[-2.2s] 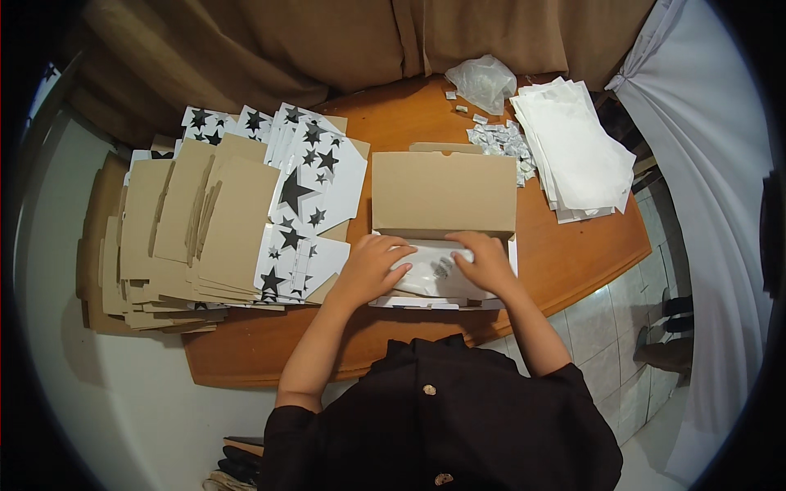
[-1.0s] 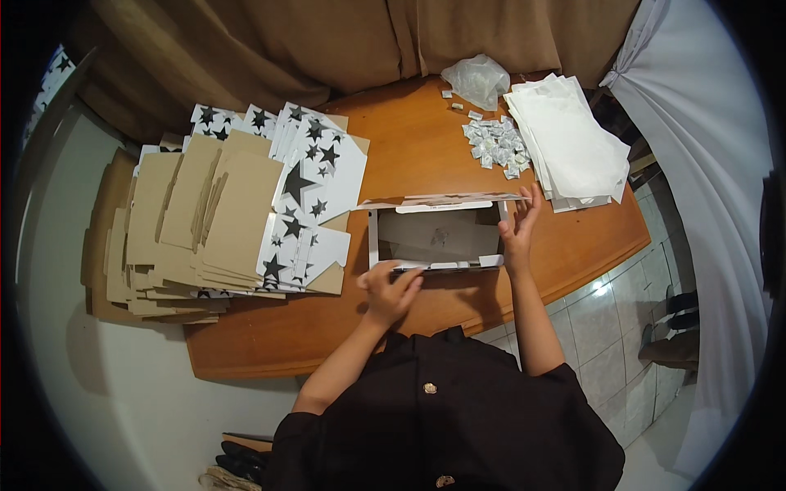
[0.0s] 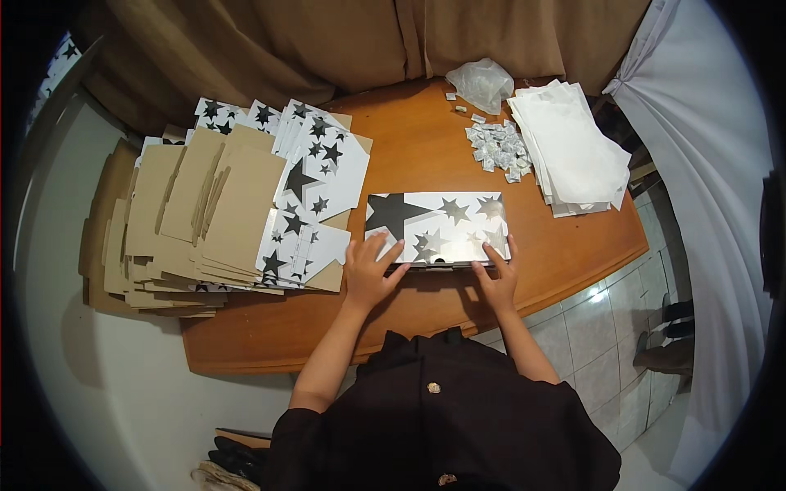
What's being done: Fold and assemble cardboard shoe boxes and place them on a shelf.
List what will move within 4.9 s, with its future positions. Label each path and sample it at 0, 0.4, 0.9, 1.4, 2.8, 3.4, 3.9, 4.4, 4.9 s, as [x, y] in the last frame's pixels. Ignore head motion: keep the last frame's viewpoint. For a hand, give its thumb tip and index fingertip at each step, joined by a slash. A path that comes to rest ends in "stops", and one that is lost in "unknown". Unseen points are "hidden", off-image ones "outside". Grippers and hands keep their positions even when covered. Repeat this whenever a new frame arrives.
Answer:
star-patterned shoe box: [436, 228] [436, 228] [437, 229] [435, 225] [255, 194] hidden hidden hidden hidden
left hand: [405, 268]/[400, 251] [407, 270]/[402, 248] [407, 269]/[403, 249] [406, 268]/[401, 248] [196, 284]/[174, 273] unknown
right hand: [474, 265]/[486, 247] [447, 281]/[447, 270] [449, 276]/[443, 268] [448, 266]/[451, 249] [383, 236]/[407, 157] [147, 97]/outside unknown

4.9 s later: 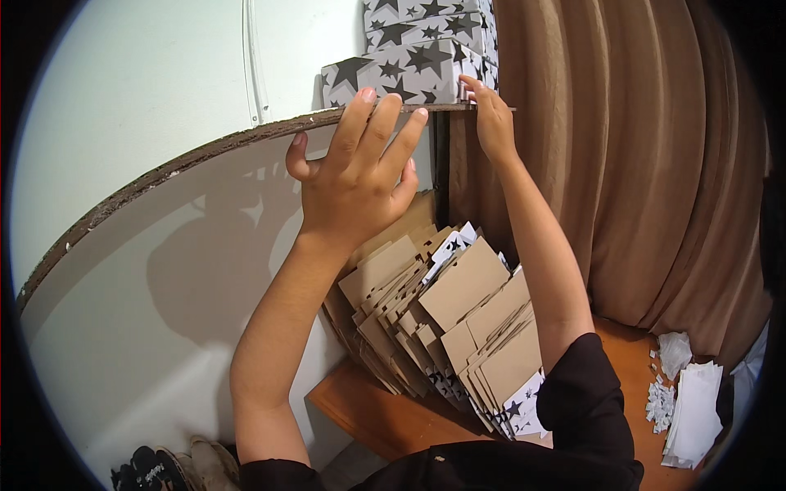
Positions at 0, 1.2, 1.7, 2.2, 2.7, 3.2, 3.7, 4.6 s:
star-patterned shoe box: [393, 77] [466, 79] stops
star-patterned shoe box: [518, 368] [518, 368] [555, 380] [603, 397] [670, 417] [632, 455] [606, 474] [592, 474]
left hand: [397, 160]/[418, 121] [496, 451]/[521, 431] [513, 429]/[524, 428] [552, 380]/[549, 370] [579, 384]/[591, 384] [564, 422]/[570, 415] [548, 442]/[554, 439] [543, 427]/[538, 420]
right hand: [480, 84]/[461, 80] [533, 451]/[542, 437] [568, 460]/[579, 447] [638, 444]/[644, 435] [685, 459]/[682, 445] [655, 462]/[652, 459] [640, 465]/[628, 464] [614, 481]/[612, 481]

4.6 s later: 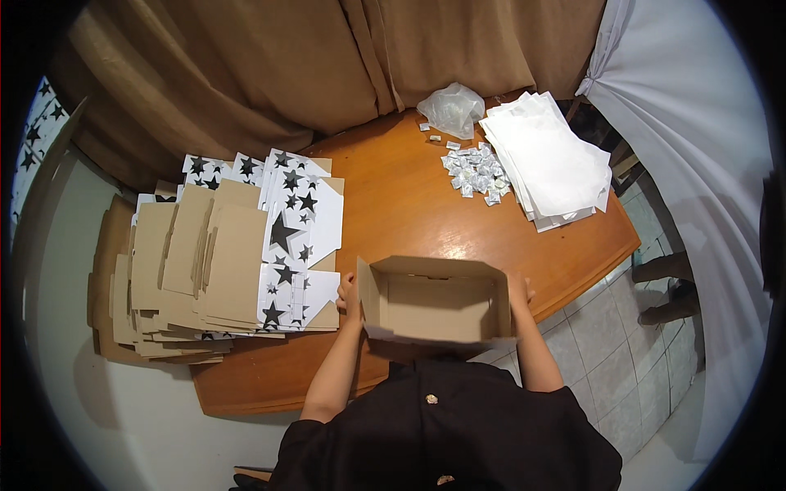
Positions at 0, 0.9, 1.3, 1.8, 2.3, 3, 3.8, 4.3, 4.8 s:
star-patterned shoe box: [436, 304] [450, 301] [451, 299] [442, 297] [437, 295] [444, 297] stops
left hand: [358, 281]/[350, 276] [413, 330]/[413, 308] [410, 318]/[397, 288] [403, 308]/[350, 292] [403, 320]/[399, 293] [381, 294]/[371, 268] [409, 286]/[399, 268] [413, 284]/[388, 248] [384, 259]/[386, 275]
right hand: [500, 275]/[499, 275] [515, 300]/[521, 275] [523, 292]/[531, 274] [498, 304]/[512, 277] [478, 309]/[490, 275] [494, 296]/[520, 267] [487, 293]/[511, 270] [485, 292]/[518, 268] [528, 270]/[512, 279]

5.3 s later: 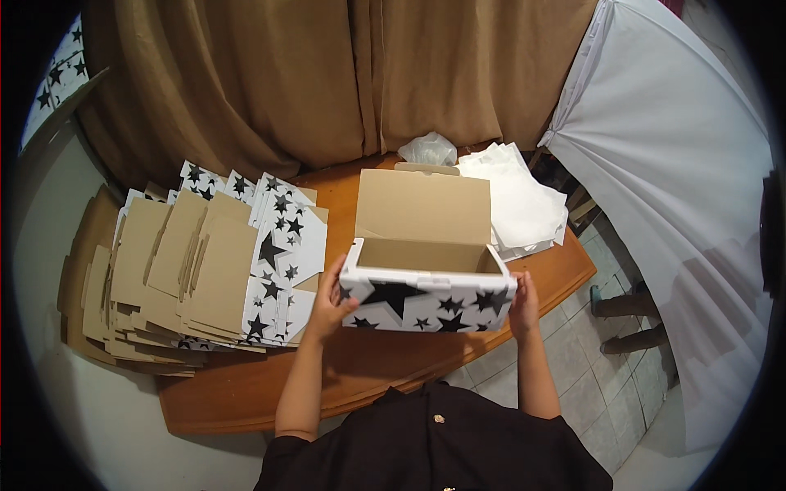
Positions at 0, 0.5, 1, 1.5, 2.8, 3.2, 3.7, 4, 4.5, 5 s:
star-patterned shoe box: [424, 264] [421, 286] [427, 284] [427, 293] [423, 285] [428, 277] [423, 274] [408, 261] [420, 260] [419, 253]
white tissue paper sheet: hidden [513, 196] [513, 196] [513, 196] [513, 196] [514, 195] [503, 211] [461, 230] [438, 242] [432, 256]
left hand: [360, 304]/[342, 256] [376, 341]/[358, 313] [380, 328]/[373, 303] [461, 333]/[472, 315] [439, 329]/[444, 309] [415, 315]/[395, 290] [401, 303]/[389, 285] [391, 276]/[384, 268] [402, 285]/[393, 271] [442, 288]/[447, 271]
right hand: [528, 275]/[509, 277] [491, 314]/[486, 301] [487, 316]/[491, 299] [494, 310]/[491, 297] [493, 293]/[488, 281] [510, 258]/[508, 247] [499, 249]/[494, 240] [457, 302]/[448, 293] [450, 321]/[438, 318] [480, 264]/[469, 258]

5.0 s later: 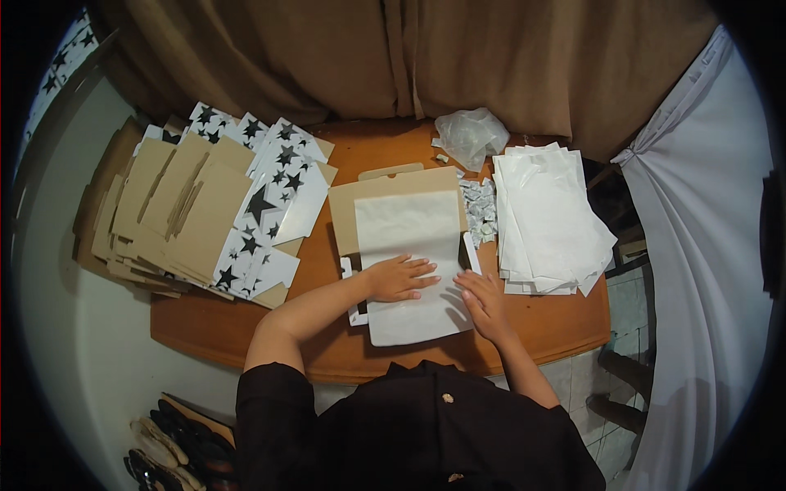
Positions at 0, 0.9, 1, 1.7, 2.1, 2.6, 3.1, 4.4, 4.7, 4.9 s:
small silica gel packet: hidden [489, 235] [488, 236] [504, 243] [494, 244] [481, 244] [469, 245] hidden hidden hidden
left hand: [420, 297]/[437, 280] [413, 308]/[413, 304] [409, 315]/[410, 307] [390, 269]/[398, 260] [388, 265]/[401, 247] [400, 265]/[406, 252] [400, 248]/[403, 239] [391, 257]/[401, 246] [404, 293]/[411, 285] [403, 301]/[410, 295]
right hand: [462, 296]/[455, 283] [485, 252]/[483, 243] [484, 253]/[482, 243] [499, 237]/[498, 233] [476, 248]/[475, 242] [451, 260]/[448, 256] [436, 260]/[436, 262] [456, 262]/[455, 261] [438, 266]/[436, 263] [427, 270]/[426, 267]

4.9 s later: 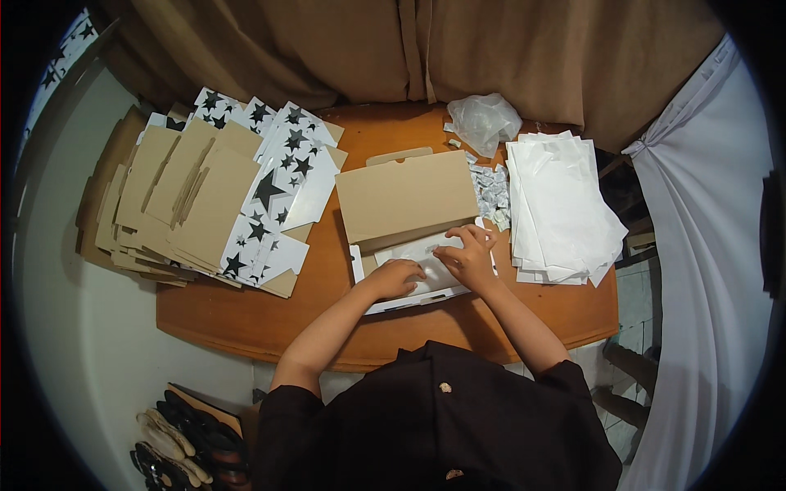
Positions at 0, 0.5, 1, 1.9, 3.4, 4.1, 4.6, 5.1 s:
star-patterned shoe box: [414, 241] [413, 242] [416, 251] [405, 259] stops
left hand: [415, 289]/[421, 283] [393, 295]/[392, 277] [379, 313]/[388, 303] [388, 318]/[390, 307] [374, 290]/[371, 279] stops
right hand: [440, 258]/[439, 255] [458, 221]/[465, 197] [502, 200]/[485, 193] [438, 296]/[468, 267] [414, 300]/[408, 293] [415, 298]/[407, 288] [415, 292]/[409, 282] [425, 294]/[425, 270]

